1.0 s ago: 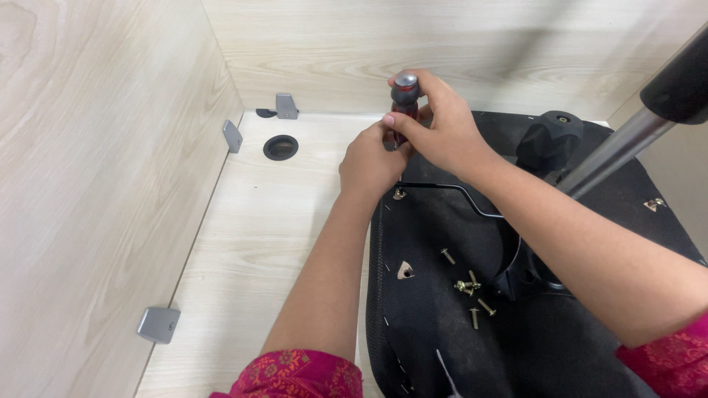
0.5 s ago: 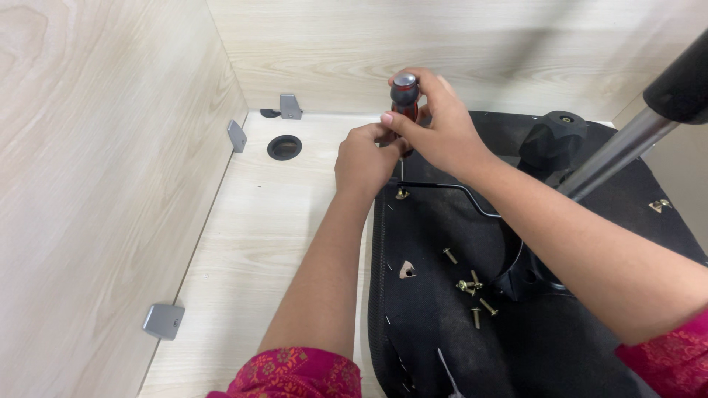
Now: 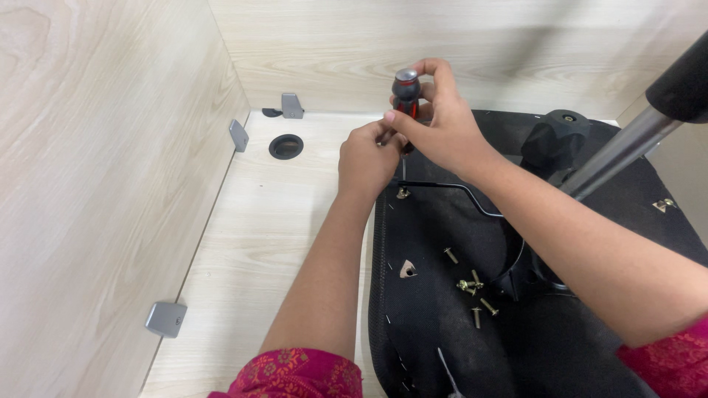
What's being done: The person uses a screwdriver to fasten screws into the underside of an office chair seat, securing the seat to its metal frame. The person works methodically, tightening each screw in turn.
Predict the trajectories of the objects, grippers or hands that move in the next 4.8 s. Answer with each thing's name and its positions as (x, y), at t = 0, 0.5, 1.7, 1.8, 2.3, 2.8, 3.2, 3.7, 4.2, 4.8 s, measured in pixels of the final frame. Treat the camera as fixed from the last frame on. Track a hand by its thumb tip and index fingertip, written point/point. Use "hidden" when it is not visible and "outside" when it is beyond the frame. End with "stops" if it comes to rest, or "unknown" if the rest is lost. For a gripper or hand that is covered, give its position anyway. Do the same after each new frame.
left hand: (403, 136)/(400, 130) (412, 135)/(405, 122) (407, 130)/(403, 115) (407, 135)/(404, 127) (407, 127)/(407, 108) (413, 138)/(408, 133) (407, 138)/(402, 126) (412, 140)/(402, 120) (409, 145)/(405, 126) (411, 145)/(404, 126)
right hand: (388, 116)/(408, 73) (394, 112)/(407, 75) (400, 109)/(406, 73) (403, 107)/(415, 75) (404, 111)/(411, 82) (397, 113)/(413, 96) (392, 117)/(414, 90) (403, 114)/(411, 87) (402, 115)/(415, 72) (401, 119)/(414, 85)

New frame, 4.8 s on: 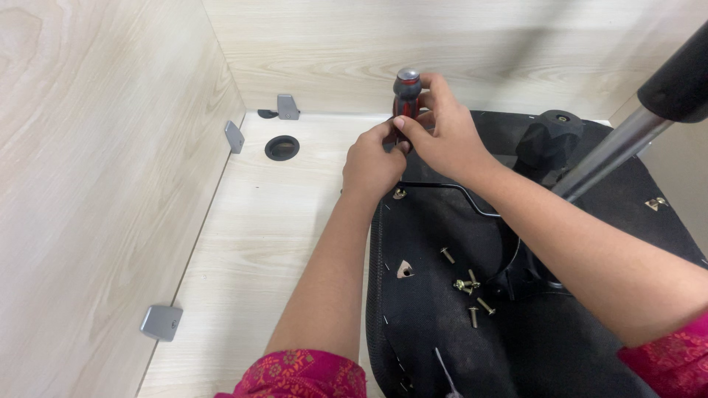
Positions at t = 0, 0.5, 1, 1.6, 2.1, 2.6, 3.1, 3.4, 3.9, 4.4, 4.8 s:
right hand: (398, 118)/(411, 84) (388, 122)/(410, 85) (388, 117)/(398, 100) (385, 118)/(398, 96) (389, 115)/(406, 89) (400, 113)/(416, 77) (394, 118)/(407, 89) (388, 117)/(408, 88) (394, 116)/(402, 89) stops

